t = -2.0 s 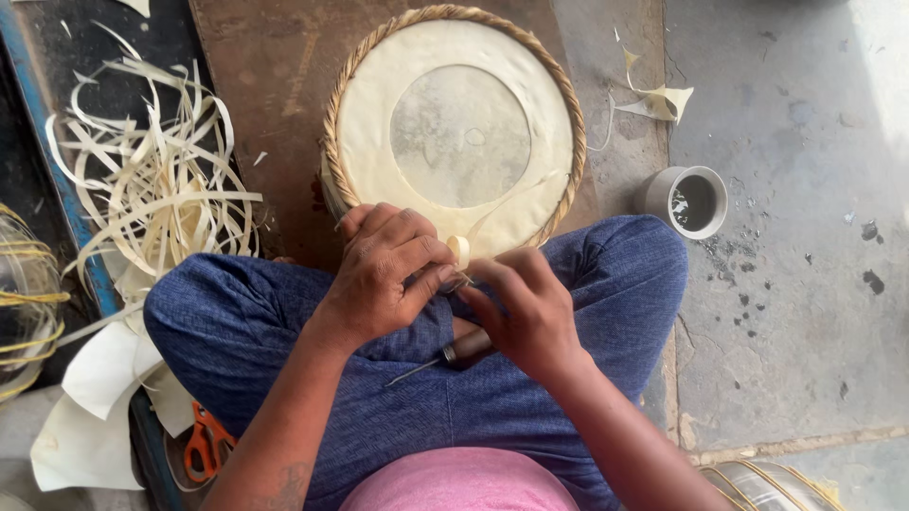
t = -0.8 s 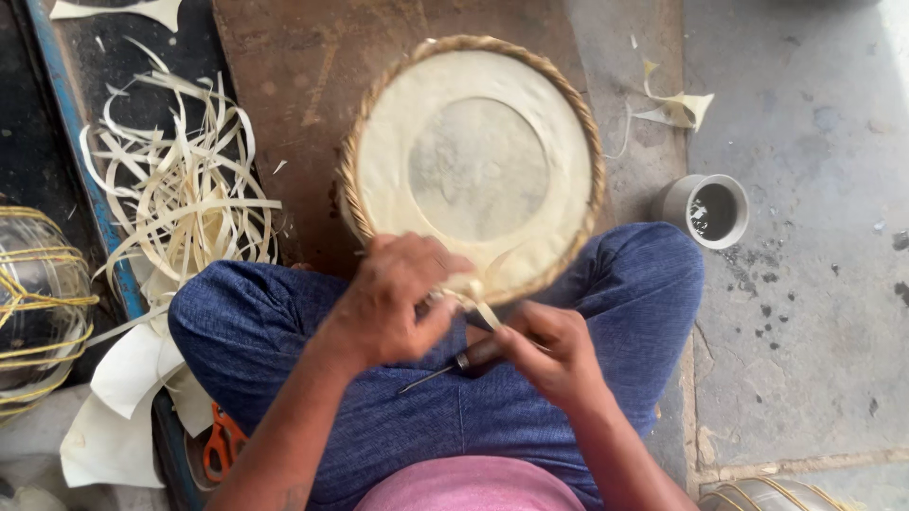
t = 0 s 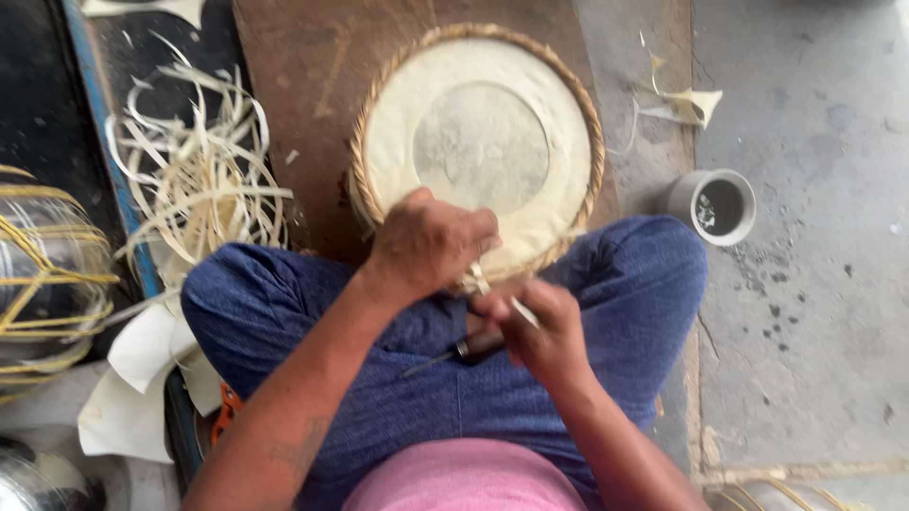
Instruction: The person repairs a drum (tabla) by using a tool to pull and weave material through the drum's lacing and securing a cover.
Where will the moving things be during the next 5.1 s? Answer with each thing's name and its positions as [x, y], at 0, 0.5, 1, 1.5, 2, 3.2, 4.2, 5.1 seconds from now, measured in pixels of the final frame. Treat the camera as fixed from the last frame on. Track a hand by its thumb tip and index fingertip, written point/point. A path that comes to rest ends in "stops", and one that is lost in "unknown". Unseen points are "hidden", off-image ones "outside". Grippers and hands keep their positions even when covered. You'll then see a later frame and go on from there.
steel tabla drum with cream skin and braided rim: [476, 153] [481, 156] [491, 154] [497, 159] hidden [450, 158] [447, 153] [456, 148]
awl with dark wooden handle: [466, 348] [466, 348] [466, 348] [466, 348] [466, 348] [506, 196] [513, 268] [572, 312]
cream rawhide lacing strip: [508, 301] [517, 316] [484, 279] [481, 300] [494, 313] [506, 278] stops
left hand: [503, 239]/[482, 236] [502, 248]/[484, 240] [481, 35]/[445, 18] [470, 30]/[442, 36] unknown
right hand: [494, 305]/[488, 309] [488, 319]/[470, 309] [496, 272]/[483, 314] [528, 301]/[517, 347] [513, 338]/[510, 322] [689, 224]/[692, 178] [591, 368]/[570, 309] [628, 410]/[600, 341]

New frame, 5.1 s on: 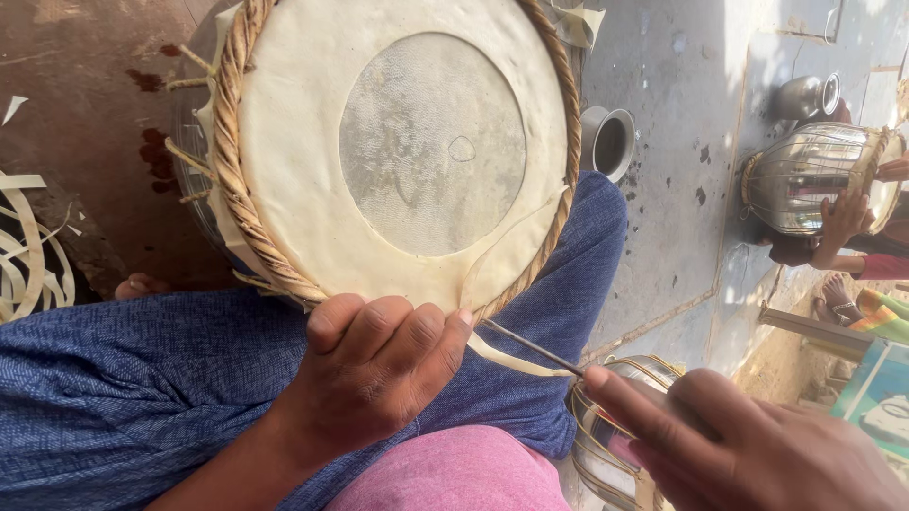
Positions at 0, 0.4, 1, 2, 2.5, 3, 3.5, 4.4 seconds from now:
steel tabla drum with cream skin and braided rim: [395, 149] [391, 148] [389, 145] [398, 148] [421, 151] [404, 137] [416, 122] [445, 155]
awl with dark wooden handle: [604, 386] [605, 386] [603, 375] [622, 363] [582, 389] [572, 376] [516, 388] [485, 375]
left hand: [447, 344]/[464, 323] [445, 342]/[464, 318] [448, 343]/[463, 319] [455, 343]/[472, 321] [464, 340]/[481, 318] [459, 333]/[468, 321] [466, 318]/[469, 308] [461, 325]/[464, 313]
right hand: [651, 460]/[602, 383] [651, 453]/[603, 371] [625, 434]/[590, 363] [634, 399]/[588, 339] [580, 415]/[568, 363] [555, 395]/[551, 341] [506, 384]/[475, 326] [435, 374]/[427, 331]

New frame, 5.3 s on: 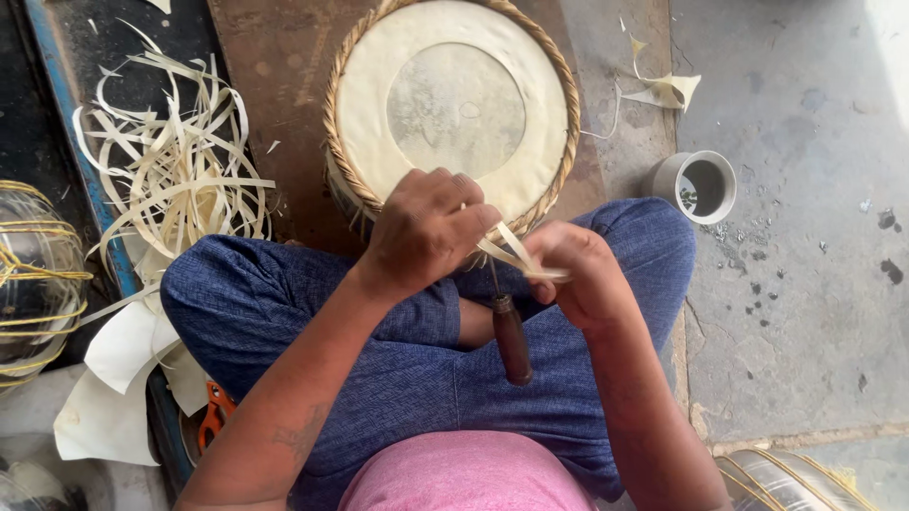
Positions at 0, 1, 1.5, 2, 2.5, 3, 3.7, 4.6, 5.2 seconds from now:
steel tabla drum with cream skin and braided rim: [452, 116] [453, 113] [446, 115] [437, 120] [434, 121] [435, 121] [432, 120] [431, 125] [435, 127]
awl with dark wooden handle: [507, 324] [507, 324] [507, 324] [492, 315] [488, 316] [489, 317] [492, 333] stops
cream rawhide lacing strip: [518, 261] [508, 231] [512, 256] [502, 260] [495, 263] [495, 264] [496, 266] [474, 286] [499, 274]
left hand: [490, 221]/[490, 215] [508, 228]/[486, 231] [485, 222]/[469, 231] [461, 227]/[450, 229] [459, 227]/[451, 228] [452, 220]/[446, 224] [472, 234]/[460, 239] [470, 242]/[456, 239] [473, 249]/[465, 236]
right hand: [557, 230]/[534, 250] [518, 239]/[504, 202] [541, 237]/[537, 202] [485, 333]/[479, 305] [493, 328]/[470, 315] [492, 327]/[469, 315] [494, 241]/[497, 221] [492, 237]/[502, 232] [499, 320]/[471, 311]

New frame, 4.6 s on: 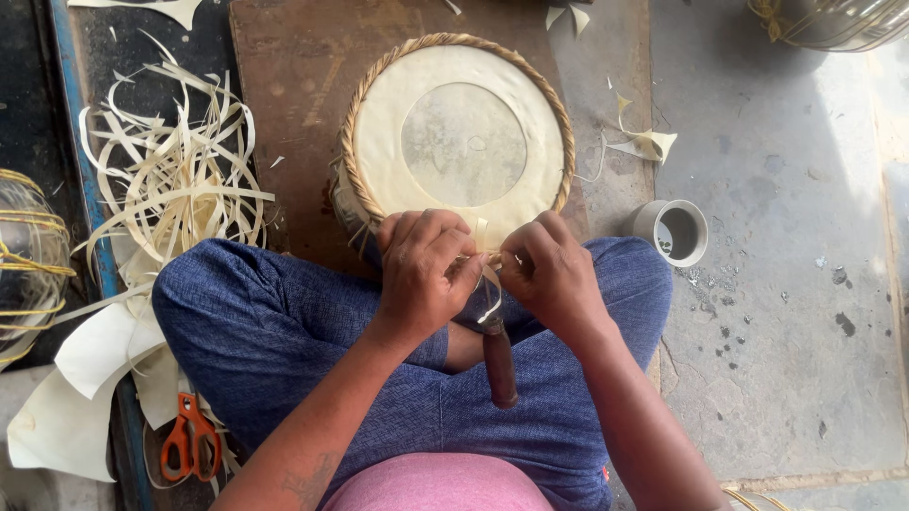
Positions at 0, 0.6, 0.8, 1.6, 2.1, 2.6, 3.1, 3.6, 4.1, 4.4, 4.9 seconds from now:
steel tabla drum with cream skin and braided rim: [456, 148] [459, 150] [473, 155] [474, 138] [470, 151] [474, 153] [480, 149] [491, 150] [492, 164] [494, 163] [495, 151]
awl with dark wooden handle: [497, 349] [498, 342] [505, 348] [442, 360] [457, 345] stops
cream rawhide lacing strip: [491, 291] [515, 281] [520, 301] [488, 284] [468, 312] [473, 299] [469, 280] [464, 286] [462, 278] [472, 282] [487, 293]
left hand: [485, 256]/[472, 252] [487, 263]/[480, 250] [487, 276]/[484, 266] [462, 258]/[462, 250] [453, 290]/[453, 267] [446, 281]/[444, 266] [442, 275]/[441, 266] [472, 100]/[440, 51] [489, 63]/[462, 46] [478, 43]/[462, 50] [474, 80]/[461, 54]
right hand: [503, 255]/[513, 250] [505, 333]/[478, 324] [486, 361]/[485, 330] [457, 356]/[441, 346] [465, 313]/[449, 314] [499, 325]/[491, 340] [481, 287]/[482, 276] [471, 294]/[460, 297] [478, 285]/[465, 295] [497, 302]/[482, 309] [537, 314]/[518, 311]

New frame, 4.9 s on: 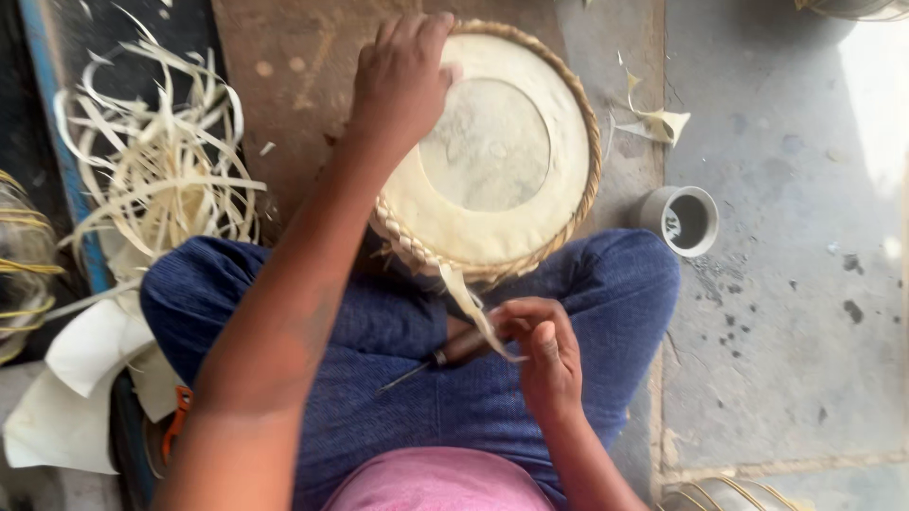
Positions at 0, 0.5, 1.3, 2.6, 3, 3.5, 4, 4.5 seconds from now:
steel tabla drum with cream skin and braided rim: [481, 153] [472, 163] [460, 208] [436, 186] [435, 190] [439, 186] [445, 189] [460, 189]
awl with dark wooden handle: [446, 355] [436, 362] [556, 286] [526, 231] [532, 237] [525, 218] [612, 291] [742, 276]
cream rawhide lacing strip: [473, 308] [472, 313] [498, 68] [486, 20] stops
left hand: [458, 78]/[444, 49] [444, 272]/[451, 260] [498, 121]/[471, 131] [496, 162]/[465, 116] [486, 160]/[458, 118] [485, 151]/[458, 117] [483, 181]/[466, 169] [494, 268]/[487, 248]
right hand: [525, 327]/[506, 323] [449, 359]/[443, 338] [554, 319]/[564, 272] [535, 265]/[550, 224] [542, 267]/[556, 231] [532, 256]/[547, 216] [616, 336]/[629, 282] [895, 272]/[809, 260]

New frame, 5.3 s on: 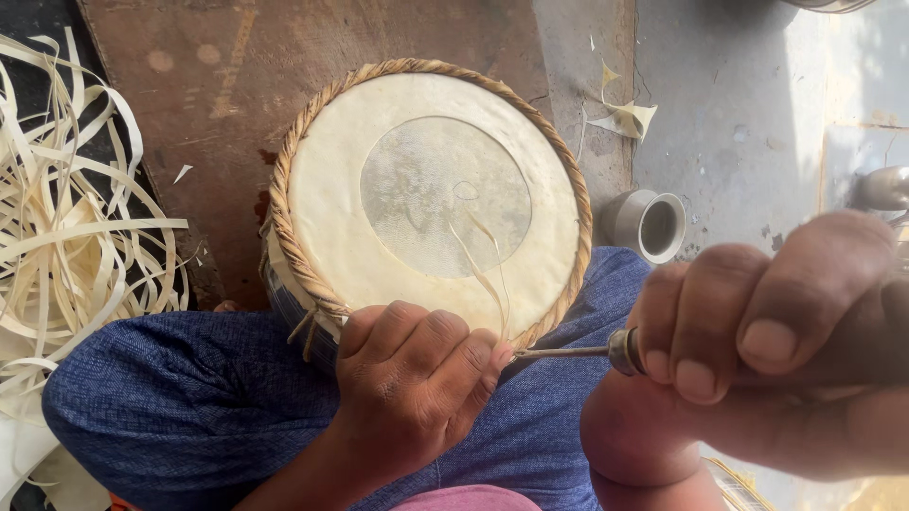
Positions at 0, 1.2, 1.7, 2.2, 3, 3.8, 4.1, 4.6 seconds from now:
steel tabla drum with cream skin and braided rim: [428, 220] [394, 220] [386, 201] [403, 171] [415, 154] [400, 155] stops
awl with dark wooden handle: [632, 352] [626, 439] [601, 407] [577, 196] [606, 178] [553, 213] [540, 221] [524, 208]
left hand: [509, 354]/[490, 346] [485, 348]/[464, 346] [473, 325]/[450, 327] [437, 127]/[436, 81] [504, 140]/[469, 73] [500, 146]/[454, 68] [489, 137]/[442, 70] [474, 132]/[432, 66]
right hand: [719, 414]/[783, 368] outside/[595, 436] [629, 493]/[580, 401] [590, 248]/[564, 176] [612, 218]/[594, 155] [544, 247]/[552, 189] [531, 254]/[544, 198] [521, 245]/[536, 186]

